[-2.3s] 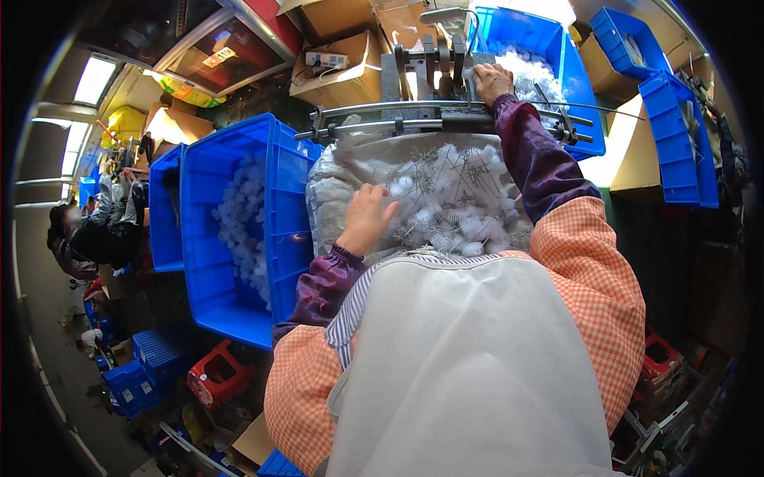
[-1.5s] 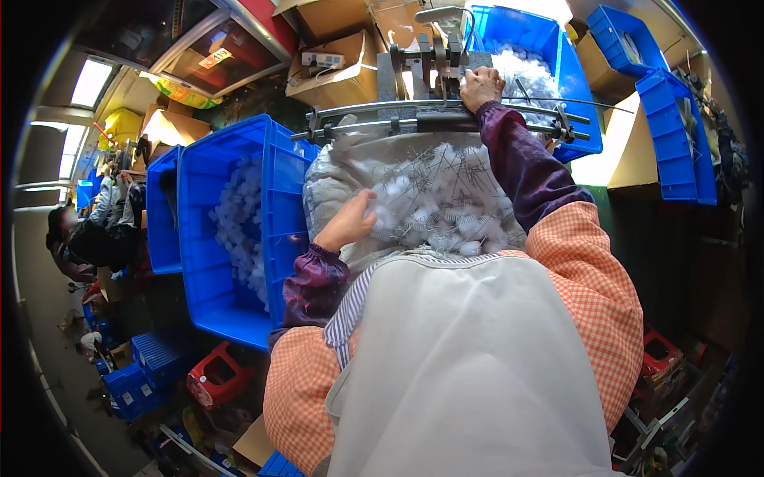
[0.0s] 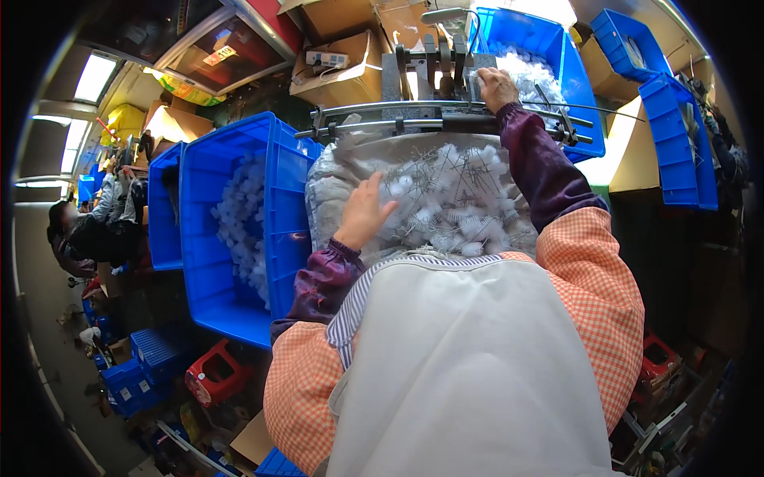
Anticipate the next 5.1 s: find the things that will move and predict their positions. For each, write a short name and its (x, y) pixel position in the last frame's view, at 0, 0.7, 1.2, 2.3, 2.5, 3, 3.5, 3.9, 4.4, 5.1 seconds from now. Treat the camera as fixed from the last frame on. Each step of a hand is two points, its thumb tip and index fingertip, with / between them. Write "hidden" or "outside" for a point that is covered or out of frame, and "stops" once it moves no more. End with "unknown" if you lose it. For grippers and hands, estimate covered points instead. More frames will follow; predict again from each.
white bristle wire brush: (475, 79) (469, 75) (473, 75) (510, 45) hidden hidden hidden hidden hidden hidden
white bristle wire brush: hidden hidden (395, 192) (402, 188) (456, 113) (475, 79) (470, 75) (473, 74) (455, 80) (505, 46)
white bristle wire brush: hidden hidden hidden hidden hidden hidden hidden (381, 195) (381, 193) (410, 184)
left hand: (392, 200)/(381, 174) (390, 210)/(383, 200) (388, 207)/(386, 203) (389, 199)/(387, 197) (408, 184)/(406, 181) (393, 212)/(384, 202) (385, 214)/(382, 202) (383, 216)/(379, 208) (376, 196)/(374, 195) (398, 183)/(398, 179)
right hand: (475, 80)/(475, 74) (471, 75)/(472, 71) (481, 86)/(486, 77) (520, 63)/(528, 53) (464, 121)/(457, 106) (477, 80)/(475, 74) (473, 76)/(474, 72) (481, 78)/(484, 71) (456, 84)/(460, 77) (515, 64)/(522, 53)

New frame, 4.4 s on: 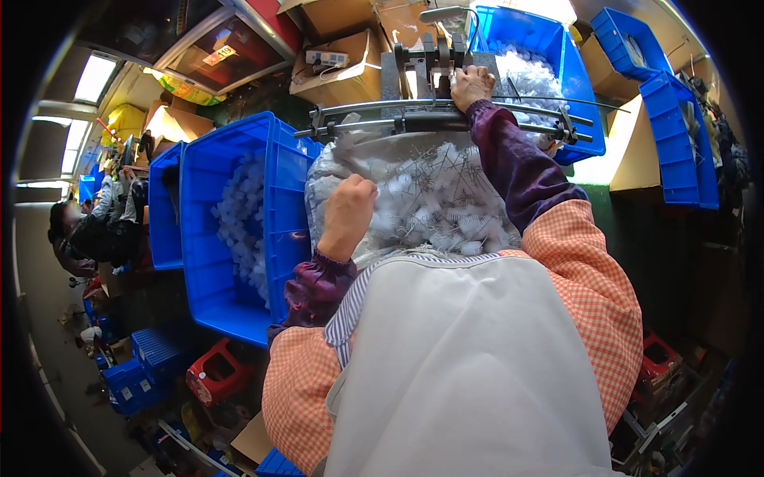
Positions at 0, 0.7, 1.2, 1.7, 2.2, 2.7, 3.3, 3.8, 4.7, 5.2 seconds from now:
white bristle wire brush: (455, 79) (505, 45) hidden hidden hidden hidden hidden hidden hidden hidden
white bristle wire brush: (380, 191) (409, 183) (459, 92) (473, 75) (473, 73) (454, 77) (503, 51) hidden hidden hidden
white bristle wire brush: hidden hidden hidden hidden (369, 211) (373, 184) (408, 171) (457, 91) (471, 74) (470, 74)
left hand: (374, 194)/(372, 193) (396, 181)/(396, 177) (406, 186)/(393, 160) (371, 220)/(372, 211) (356, 213)/(362, 206) (358, 186)/(363, 175) (397, 174)/(399, 162) (408, 179)/(399, 166) (371, 213)/(362, 199) (366, 201)/(360, 190)
right hand: (456, 83)/(460, 76) (515, 63)/(522, 52) (464, 99)/(460, 93) (475, 75)/(474, 69) (483, 80)/(488, 73) (454, 82)/(459, 76) (514, 63)/(522, 53) (465, 99)/(459, 92) (472, 74)/(472, 68) (479, 85)/(485, 77)

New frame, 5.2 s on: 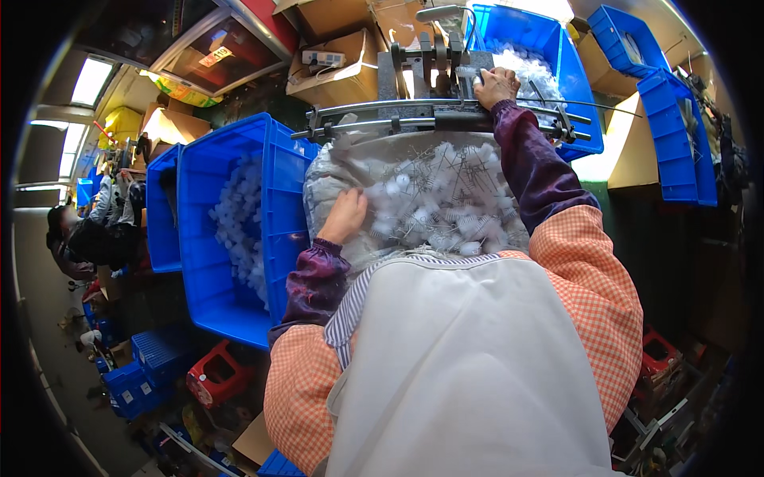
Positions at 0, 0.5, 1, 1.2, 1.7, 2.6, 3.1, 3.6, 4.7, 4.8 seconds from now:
white bristle wire brush: (468, 73) (462, 78) (503, 52) hidden hidden hidden hidden hidden hidden hidden
white bristle wire brush: hidden hidden hidden (380, 177) (474, 77) (471, 72) (452, 77) (495, 66) hidden hidden
white bristle wire brush: hidden hidden hidden hidden hidden hidden (379, 178) (388, 171) (470, 75) (469, 74)
left hand: (364, 201)/(358, 190) (360, 202)/(355, 185) (352, 193)/(350, 180) (378, 181)/(374, 170) (381, 200)/(374, 185) (377, 201)/(375, 188) (374, 184)/(375, 175) (377, 169)/(379, 166) (424, 222)/(425, 210) (424, 224)/(426, 212)
right hand: (477, 84)/(483, 76) (464, 83)/(468, 75) (518, 66)/(523, 54) (484, 88)/(483, 70) (478, 79)/(479, 73) (482, 80)/(486, 72) (452, 82)/(456, 74) (495, 76)/(496, 69) (477, 77)/(474, 72) (475, 76)/(474, 71)

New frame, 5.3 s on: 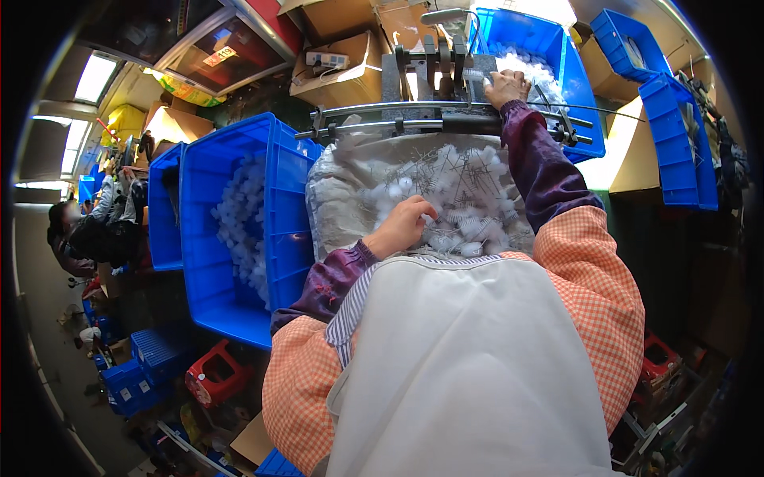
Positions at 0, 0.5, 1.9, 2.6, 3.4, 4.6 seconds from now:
white bristle wire brush: (474, 75) (456, 80) hidden hidden hidden hidden
white bristle wire brush: (427, 216) (420, 201) (440, 187) (473, 98) (472, 74) (497, 75)
white bristle wire brush: hidden hidden hidden hidden (395, 178) (405, 163)
left hand: (421, 220)/(434, 216) (421, 204)/(422, 195) (456, 225)/(472, 220) (431, 190)/(432, 169) (394, 180)/(396, 166) (391, 163)/(393, 153)
right hand: (486, 83)/(490, 76) (456, 85)/(461, 77) (439, 181)/(434, 183) (468, 105)/(463, 102) (475, 76)/(474, 70) (497, 81)/(499, 77)

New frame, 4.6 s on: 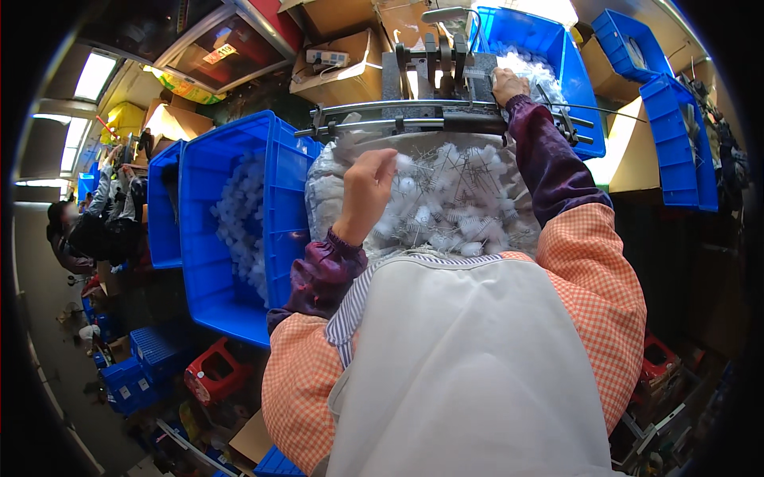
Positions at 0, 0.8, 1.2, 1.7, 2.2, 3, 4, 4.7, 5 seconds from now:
white bristle wire brush: (403, 162) (469, 88) (472, 75) (471, 73) (463, 74) (506, 60) hidden hidden hidden
white bristle wire brush: hidden hidden hidden hidden hidden (431, 188) (472, 75) (472, 74) (455, 78)
left hand: (390, 162)/(392, 152) (415, 166)/(417, 159) (422, 180)/(420, 174) (411, 171)/(410, 167) (437, 252)/(449, 257) (429, 195)/(430, 183) (388, 193)/(387, 181) (382, 185)/(382, 179) (372, 176)/(372, 169)
right hand: (495, 79)/(497, 75) (469, 94)/(467, 89) (476, 77)/(477, 71) (475, 75)/(475, 69) (469, 85)/(475, 77) (513, 71)/(517, 61) (478, 76)/(477, 71) (480, 86)/(486, 78) (455, 82)/(460, 76)

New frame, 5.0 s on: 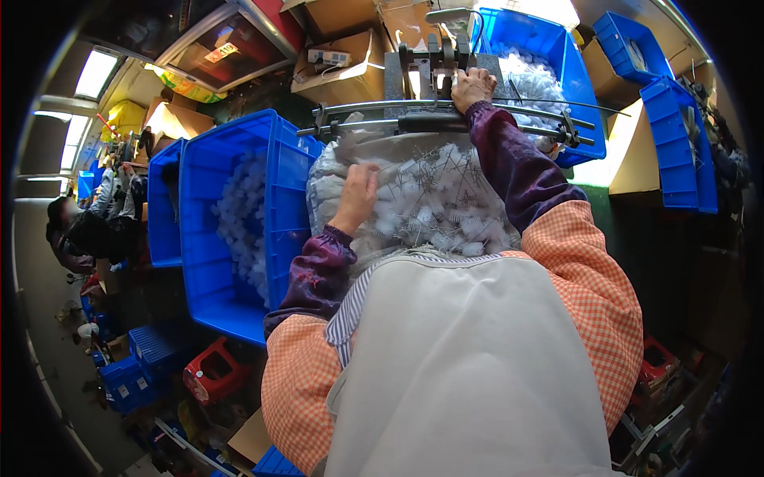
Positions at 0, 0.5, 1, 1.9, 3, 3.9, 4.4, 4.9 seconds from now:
white bristle wire brush: (457, 79) (497, 73) hidden hidden hidden hidden hidden hidden
white bristle wire brush: (376, 171) (402, 160) (434, 147) (473, 76) (470, 73) (475, 75) (456, 78) (507, 64)
white bristle wire brush: hidden hidden hidden (382, 179) (383, 174) (383, 172) (394, 162) (413, 154)
left hand: (374, 176)/(374, 168) (369, 173)/(371, 162) (436, 156)/(429, 135) (379, 185)/(376, 181) (375, 181)/(374, 177) (374, 178)/(372, 174) (384, 170)/(383, 166) (403, 160)/(402, 156)
right hand: (457, 82)/(463, 77) (497, 78)/(498, 73) (445, 147)/(427, 128) (479, 77)/(479, 72) (475, 76)/(477, 72) (486, 83)/(492, 77) (457, 82)/(461, 76) (516, 73)/(519, 66)

